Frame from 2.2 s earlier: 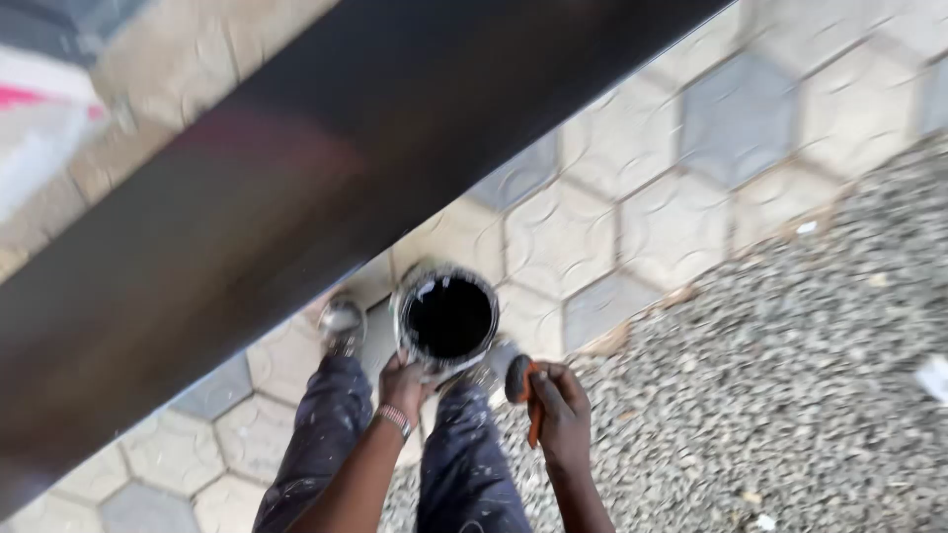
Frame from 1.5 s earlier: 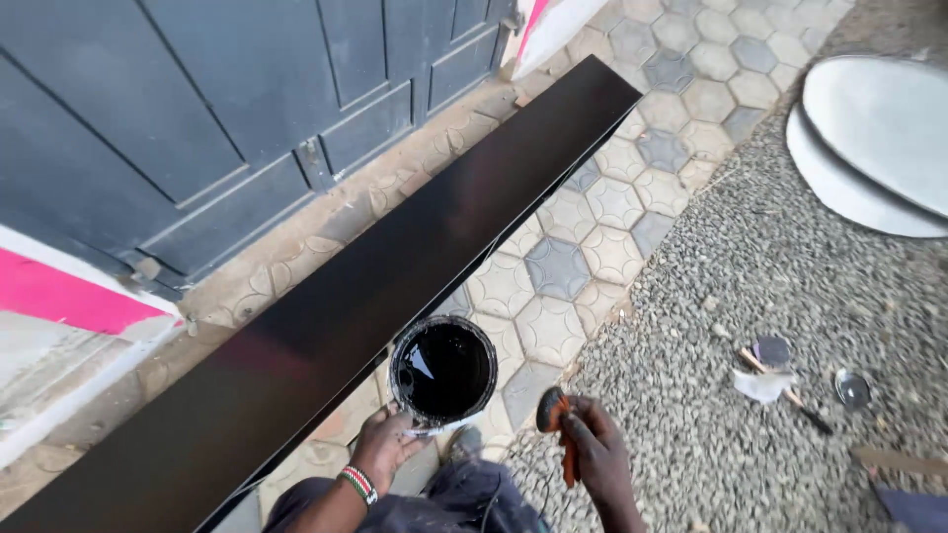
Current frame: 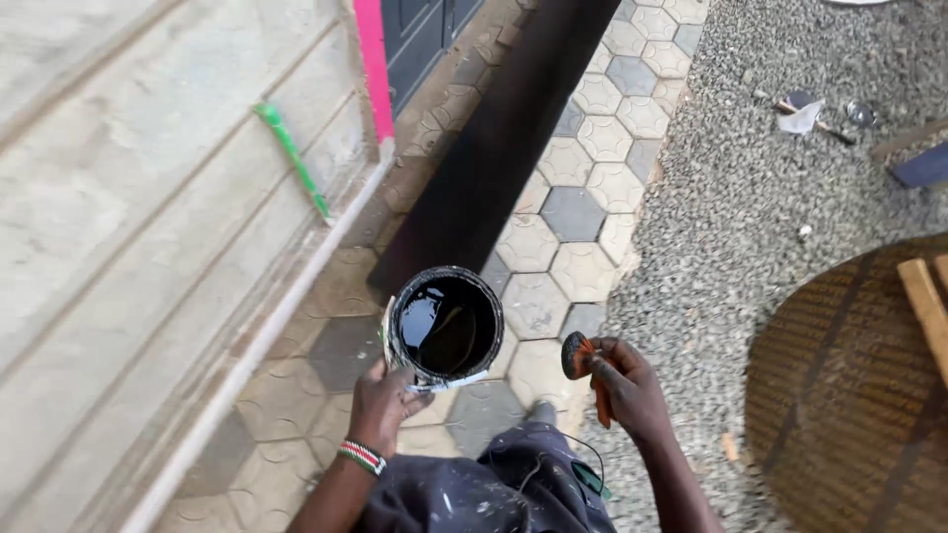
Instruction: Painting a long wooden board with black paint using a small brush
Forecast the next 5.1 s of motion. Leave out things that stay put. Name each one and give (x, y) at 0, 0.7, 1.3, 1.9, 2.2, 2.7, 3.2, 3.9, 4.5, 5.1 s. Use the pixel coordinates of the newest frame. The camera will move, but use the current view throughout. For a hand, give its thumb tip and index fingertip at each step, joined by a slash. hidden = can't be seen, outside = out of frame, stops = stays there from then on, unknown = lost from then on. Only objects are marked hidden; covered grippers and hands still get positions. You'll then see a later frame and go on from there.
green and white can of black paint: (444, 326) (358, 376) (570, 320) (706, 209) (744, 125) (767, 46) outside outside outside outside
orange cloth pad with black-stained tip: (585, 366) (363, 423) (650, 410) hidden hidden hidden outside outside outside outside
left hand: (413, 367)/(414, 353) (280, 425)/(294, 390) (536, 359)/(515, 322) (654, 226)/(652, 204) (696, 127)/(697, 115) (739, 36)/(728, 36) outside outside outside outside
right hand: (593, 360)/(583, 361) (360, 434)/(356, 410) (645, 420)/(657, 397) (695, 242)/(689, 236) (713, 177)/(711, 176) (749, 75)/(743, 83) outside outside outside outside

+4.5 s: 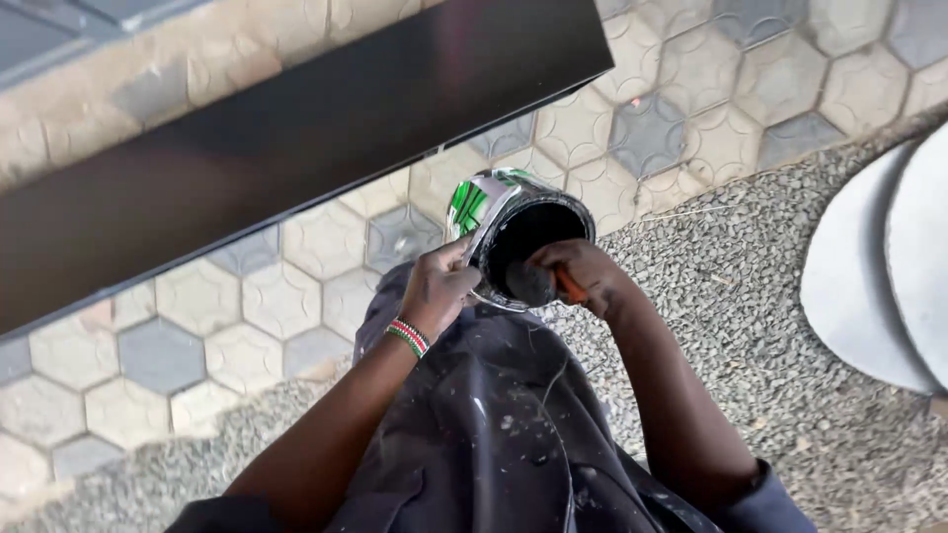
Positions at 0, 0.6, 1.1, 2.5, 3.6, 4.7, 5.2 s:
green and white can of black paint: (520, 237) (527, 178) (530, 185) (503, 184) stops
orange cloth pad with black-stained tip: (545, 283) (540, 227) (554, 201) (491, 121) (519, 111) (649, 35) (391, 133)
left hand: (472, 276)/(470, 246) (492, 207)/(487, 185) (511, 220)/(502, 199) (428, 154)/(443, 168) (444, 137)/(463, 157) (513, 93)/(535, 115) (411, 117)/(433, 130)
right hand: (544, 255)/(536, 254) (530, 209)/(527, 217) (550, 189)/(544, 189) (493, 135)/(486, 126) (519, 113)/(518, 111) (650, 34)/(650, 23) (384, 141)/(382, 135)

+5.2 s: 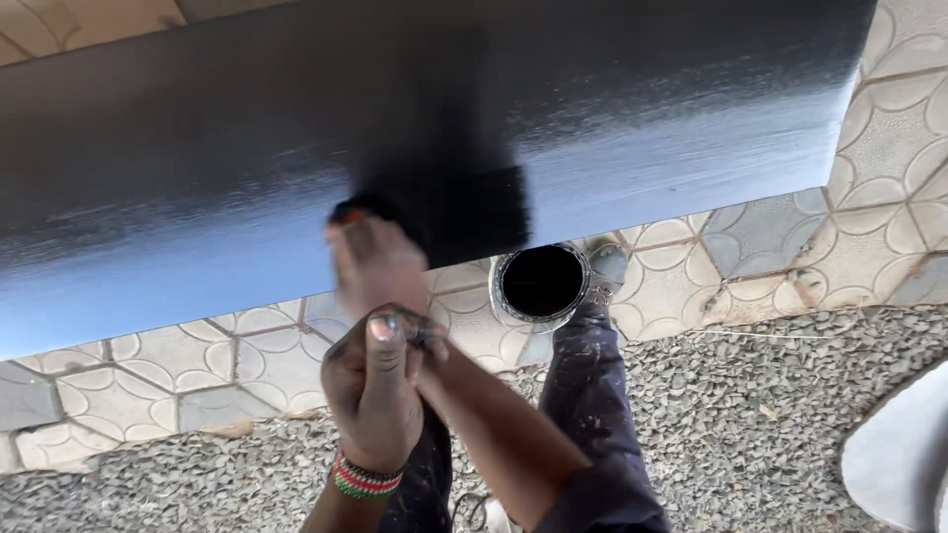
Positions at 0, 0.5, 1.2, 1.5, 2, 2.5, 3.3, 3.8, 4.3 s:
orange cloth pad with black-stained tip: (351, 221) (683, 136) (604, 320) (535, 276) (536, 281) (536, 285) (541, 311) (581, 322) (578, 131)
left hand: (380, 324)/(432, 332) (581, 284)/(615, 314) (510, 338)/(520, 355) (510, 342)/(511, 337) (486, 328)/(494, 331) (467, 306)/(483, 316) (443, 303)/(476, 312) (475, 298)/(499, 328) (408, 221)/(447, 230)
right hand: (335, 237)/(333, 225) (690, 136)/(682, 125) (602, 340)/(604, 303) (528, 280)/(534, 268) (541, 275)/(542, 276) (541, 280)/(539, 271) (548, 282)/(547, 301) (587, 304)/(574, 295) (570, 135)/(579, 114)

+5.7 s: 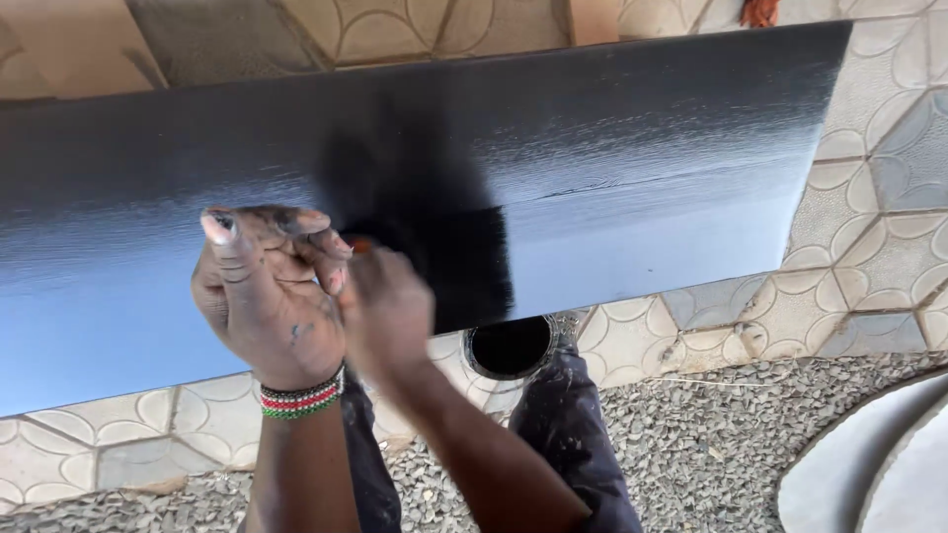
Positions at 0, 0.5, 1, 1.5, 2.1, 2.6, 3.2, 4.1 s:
orange cloth pad with black-stained tip: (358, 247) (779, 167) (394, 219) (781, 131) (336, 161) (842, 87) (462, 102) (745, 292)
left hand: (209, 228)/(294, 242) (372, 211)/(425, 226) (276, 203)/(344, 212) (426, 194)/(470, 198) (225, 196)/(310, 189) (417, 190)/(470, 201) (296, 204)/(378, 193) (589, 334)/(599, 353)
right hand: (335, 277)/(344, 268) (793, 170)/(786, 153) (396, 235)/(393, 216) (792, 133)/(787, 120) (346, 207)/(337, 182) (842, 94)/(842, 75) (452, 105)/(458, 105) (750, 277)/(743, 295)

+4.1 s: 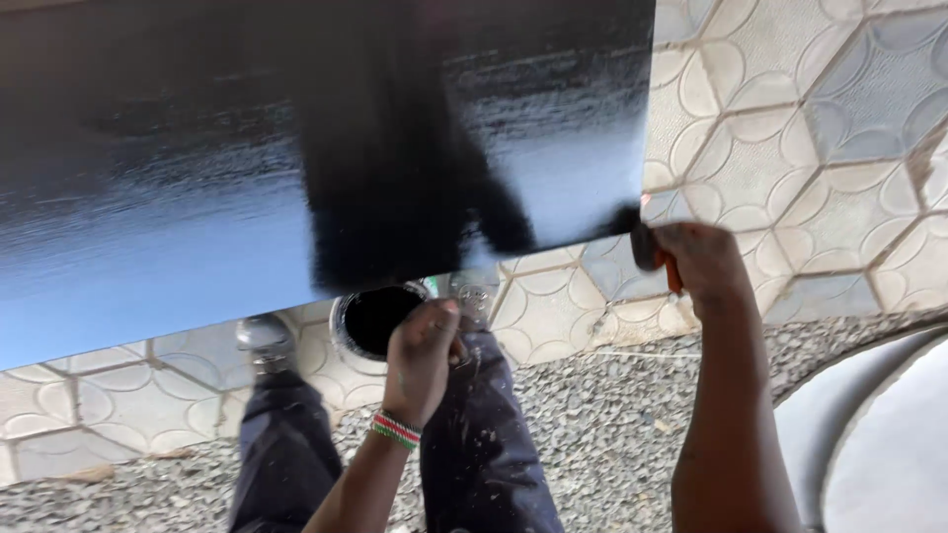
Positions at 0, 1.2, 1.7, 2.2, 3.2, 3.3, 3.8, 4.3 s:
green and white can of black paint: (382, 321) (280, 383) (143, 469) (45, 471) (97, 422) (108, 420) (129, 416) (138, 416)
orange cloth pad with black-stained tip: (653, 252) (304, 445) hidden hidden hidden hidden hidden (222, 422)
left hand: (452, 302)/(471, 323) (264, 427)/(262, 426) (137, 525)/(153, 519) (41, 531)/(52, 532) (99, 475)/(92, 490) (107, 474)/(100, 490) (124, 468)/(121, 482) (131, 466)/(132, 477)
right hand: (658, 235)/(651, 256) (294, 461)/(316, 425) (282, 402)/(287, 394) (242, 395)/(249, 391) (229, 392)/(229, 405) (257, 385)/(255, 393) (248, 386)/(254, 387) (217, 404)/(223, 401)

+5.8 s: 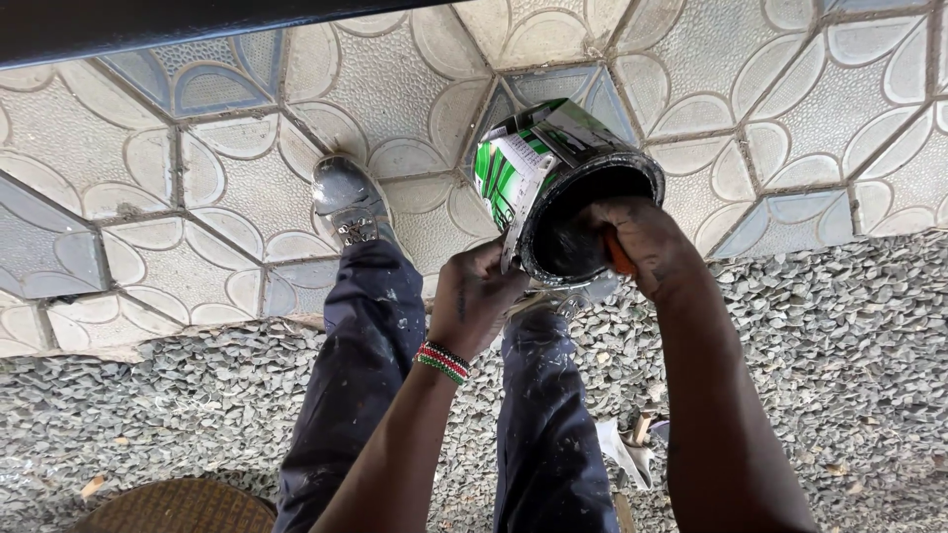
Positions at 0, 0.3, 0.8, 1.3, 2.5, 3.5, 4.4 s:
green and white can of black paint: (567, 192) (561, 182) (556, 180) (548, 171) (523, 162) stops
orange cloth pad with black-stained tip: (595, 243) (558, 256) (566, 257) (544, 236) (801, 77) outside (525, 25)
left hand: (514, 279)/(520, 284) (513, 274)/(525, 268) (514, 271)/(524, 256) (507, 263)/(521, 244) (527, 207)/(525, 252) outside/(847, 235) (686, 120)/(691, 211)
right hand: (578, 228)/(581, 222) (549, 238)/(542, 240) (558, 229)/(550, 235) (534, 231)/(533, 221) (847, 81)/(829, 28) outside (502, 34)/outside

